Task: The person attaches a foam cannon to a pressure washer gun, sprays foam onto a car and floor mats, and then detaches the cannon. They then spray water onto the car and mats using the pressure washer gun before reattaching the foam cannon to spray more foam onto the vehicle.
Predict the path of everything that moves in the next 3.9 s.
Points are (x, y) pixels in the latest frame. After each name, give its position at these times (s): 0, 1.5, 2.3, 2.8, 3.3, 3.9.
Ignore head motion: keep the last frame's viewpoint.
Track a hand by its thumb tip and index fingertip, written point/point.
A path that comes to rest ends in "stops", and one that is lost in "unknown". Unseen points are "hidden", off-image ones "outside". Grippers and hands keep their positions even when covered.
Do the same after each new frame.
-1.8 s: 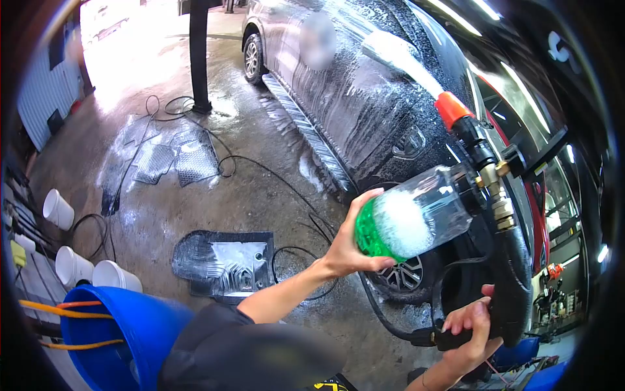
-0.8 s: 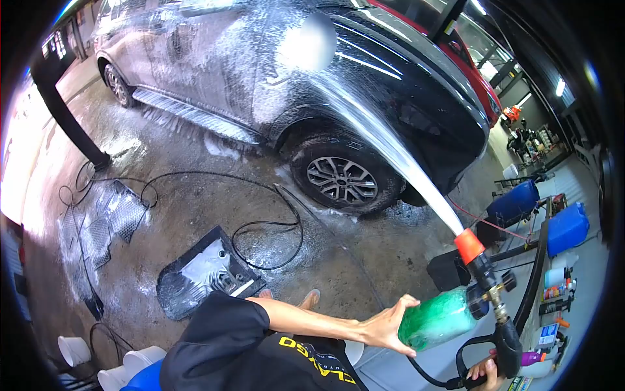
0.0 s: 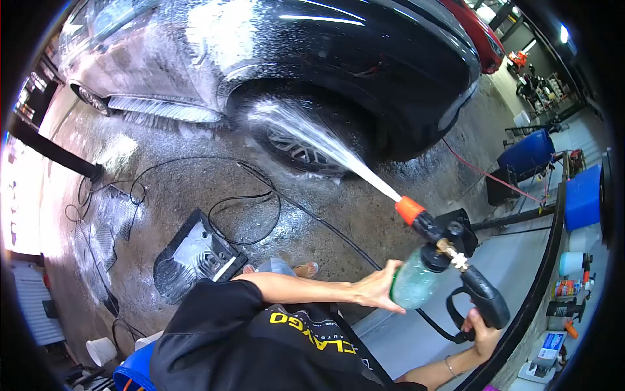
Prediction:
pressure washer gun with foam cannon: (444, 256) (542, 123) (530, 72) (524, 44) (519, 40) (504, 23)
black pressure hose: (361, 252) (441, 201) hidden hidden hidden hidden
left hand: (400, 313)/(401, 264) (392, 193)/(384, 194) unknown
right hand: (471, 311)/(474, 303) (576, 150)/(566, 146) (555, 93)/(550, 95) (542, 66)/(538, 69) (532, 56)/(529, 57) (516, 36)/(514, 38)

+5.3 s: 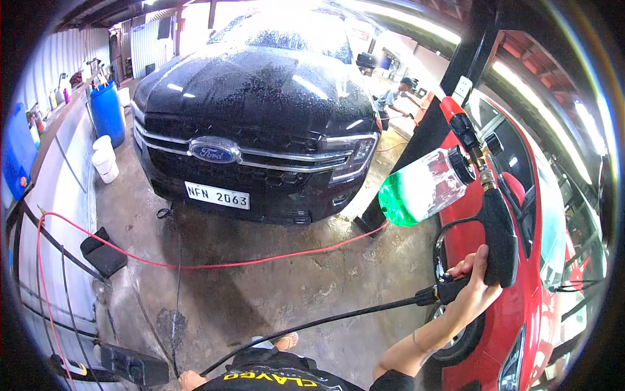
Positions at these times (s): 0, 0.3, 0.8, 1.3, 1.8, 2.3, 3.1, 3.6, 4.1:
pressure washer gun with foam cannon: (469, 176) (471, 223) (474, 296) (436, 334) (474, 351) hidden hidden hidden (406, 329)
black pressure hose: (303, 326) (305, 344) (316, 368) (326, 383) (360, 388) (386, 365) (411, 333) (391, 346) (302, 367)
left hand: (206, 376)/(195, 376) (199, 384)/(193, 384) outside outside outside (315, 377)/(306, 380) (349, 365)/(340, 369) (321, 378)/(313, 382) outside
right hand: (486, 245)/(478, 254) (486, 308)/(477, 317) (495, 361)/(484, 366) (467, 373)/(469, 365) (493, 384)/(497, 373) unknown

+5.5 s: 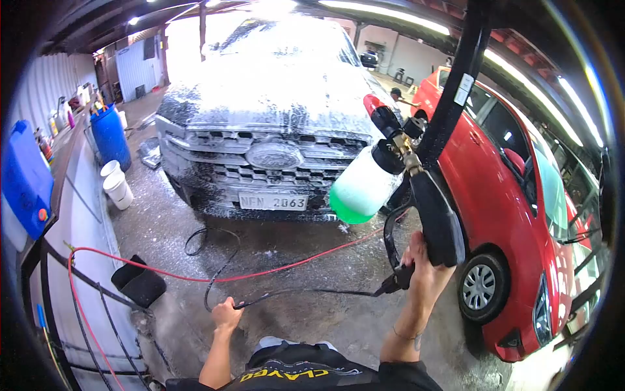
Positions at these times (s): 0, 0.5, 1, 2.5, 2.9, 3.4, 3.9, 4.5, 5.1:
pressure washer gun with foam cannon: (400, 166) (482, 189) (501, 192) (484, 158) (473, 126) (459, 100) stops
black pressure hose: (298, 289) (381, 295) (416, 282) (454, 215) (443, 180) (436, 158) (429, 154) (433, 154) (434, 154)
left hand: (243, 304)/(232, 307) (331, 307)/(318, 305) (376, 296)/(363, 296) (446, 224)/(442, 226) (445, 192)/(442, 195) (444, 172)/(442, 176) (438, 168)/(435, 173) stops
right hand: (416, 234)/(421, 227) (501, 237)/(501, 236) (516, 229)/(516, 225) (491, 165)/(490, 164) (479, 134)/(478, 133) (463, 107)/(462, 107) (460, 103)/(460, 103) stops

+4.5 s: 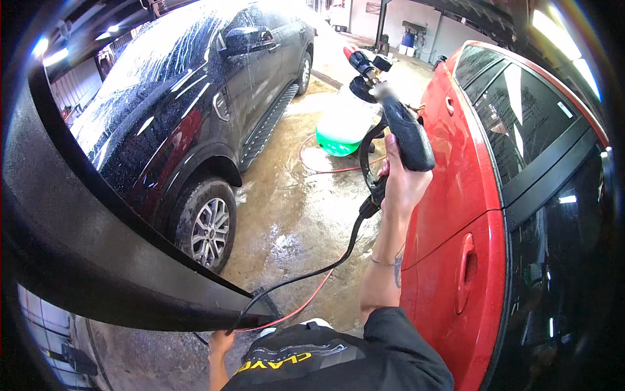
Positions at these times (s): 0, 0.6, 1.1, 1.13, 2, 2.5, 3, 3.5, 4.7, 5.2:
pressure washer gun with foam cannon: (373, 98) (381, 101) (386, 99) (386, 99) (350, 174) (332, 234) (339, 224) (353, 144) (373, 119) (384, 111)
black pressure hose: (293, 280) (298, 280) (301, 277) (301, 278) (299, 303) (299, 312) (298, 319) (312, 289) (312, 282) (316, 278)
left hand: (233, 331)/(228, 330) (232, 331)/(228, 331) (233, 332)/(226, 331) (233, 333)/(226, 332) (230, 336)/(223, 337) (233, 347)/(226, 346) (231, 346)/(224, 344) (236, 331)/(227, 322) stops
right hand: (391, 137)/(395, 136) (392, 141)/(397, 140) (394, 137)/(399, 137) (394, 138)/(399, 138) (373, 220)/(382, 208) (376, 306)/(390, 273) (366, 266)/(374, 254) (372, 170)/(376, 171) (383, 147)/(386, 148) (396, 141)/(397, 144)

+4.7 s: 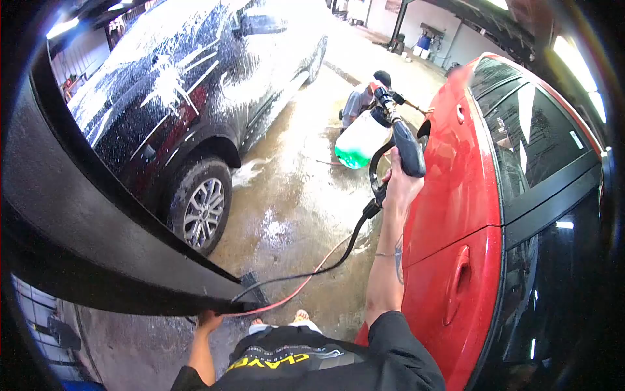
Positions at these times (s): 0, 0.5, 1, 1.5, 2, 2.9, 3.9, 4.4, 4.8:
pressure washer gun with foam cannon: (387, 119) (400, 112) (339, 223) (344, 278) (332, 260) (342, 252) (388, 165) (402, 59) (353, 31)
black pressure hose: (303, 276) (307, 272) (298, 319) (299, 318) (301, 331) (311, 330) (306, 286) (308, 264) (276, 287)
left hand: (222, 314)/(217, 307) (223, 313)/(217, 307) (220, 341)/(215, 338) (223, 344)/(217, 341) (224, 345)/(219, 342) (228, 343)/(224, 341) (222, 333)/(215, 332) (216, 318)/(210, 315) (181, 333)/(178, 333)
right hand: (395, 150)/(396, 151) (409, 145)/(408, 148) (375, 271)/(383, 255) (405, 331)/(407, 292) (380, 288)/(380, 270) (376, 262)/(377, 256) (420, 204)/(420, 201) (422, 94)/(421, 101) (393, 81)/(393, 96)

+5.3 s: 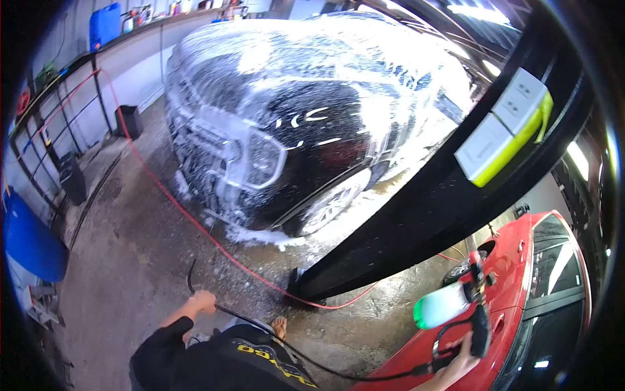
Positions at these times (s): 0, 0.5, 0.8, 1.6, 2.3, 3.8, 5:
pressure washer gun with foam cannon: (471, 298) (271, 383) (99, 374) hidden (67, 91) (184, 14) (231, 3)
black pressure hose: (293, 348) (190, 336) (119, 318) (56, 173) (88, 110) (177, 25) (234, 16)
left hand: (211, 309)/(208, 304) (118, 269)/(119, 266) (84, 249)/(87, 246) (50, 142)/(53, 141) (89, 84)/(89, 83) (183, 7)/(182, 8) (239, 6)/(237, 7)
right hand: (472, 334)/(477, 329) outside unknown

